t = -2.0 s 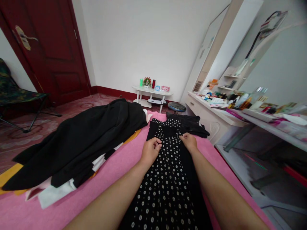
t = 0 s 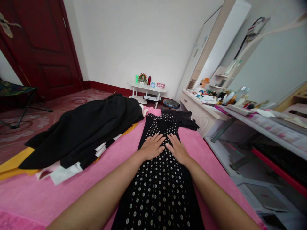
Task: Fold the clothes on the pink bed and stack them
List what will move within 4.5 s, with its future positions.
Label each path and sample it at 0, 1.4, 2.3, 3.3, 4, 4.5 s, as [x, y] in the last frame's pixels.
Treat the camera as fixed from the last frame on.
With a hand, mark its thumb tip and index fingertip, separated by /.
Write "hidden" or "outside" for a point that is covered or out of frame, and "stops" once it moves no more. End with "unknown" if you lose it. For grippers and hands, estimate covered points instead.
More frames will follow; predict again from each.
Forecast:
black dress with white dots: [160, 171] [166, 172] [177, 93] [158, 137] stops
left hand: [165, 147]/[166, 137] [146, 155]/[149, 155] unknown
right hand: [167, 144]/[168, 135] [195, 166]/[182, 161] [193, 94]/[201, 85] [164, 138]/[161, 134] stops

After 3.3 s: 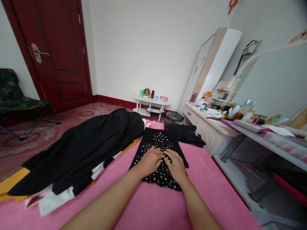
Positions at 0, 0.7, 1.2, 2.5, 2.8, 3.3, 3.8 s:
black dress with white dots: [160, 157] [159, 158] [161, 159] [160, 160] [160, 159] [165, 159] [171, 158]
left hand: [161, 161]/[167, 159] [148, 147]/[151, 143] [153, 154]/[160, 152] [156, 144]/[155, 140] [150, 143]/[149, 139] [164, 142]/[162, 143] [151, 141]/[154, 140]
right hand: [167, 158]/[163, 153] [168, 158]/[164, 155] [168, 158]/[164, 155] [160, 148]/[160, 142] [171, 150]/[174, 145] [173, 145]/[174, 145] [172, 151]/[172, 148]

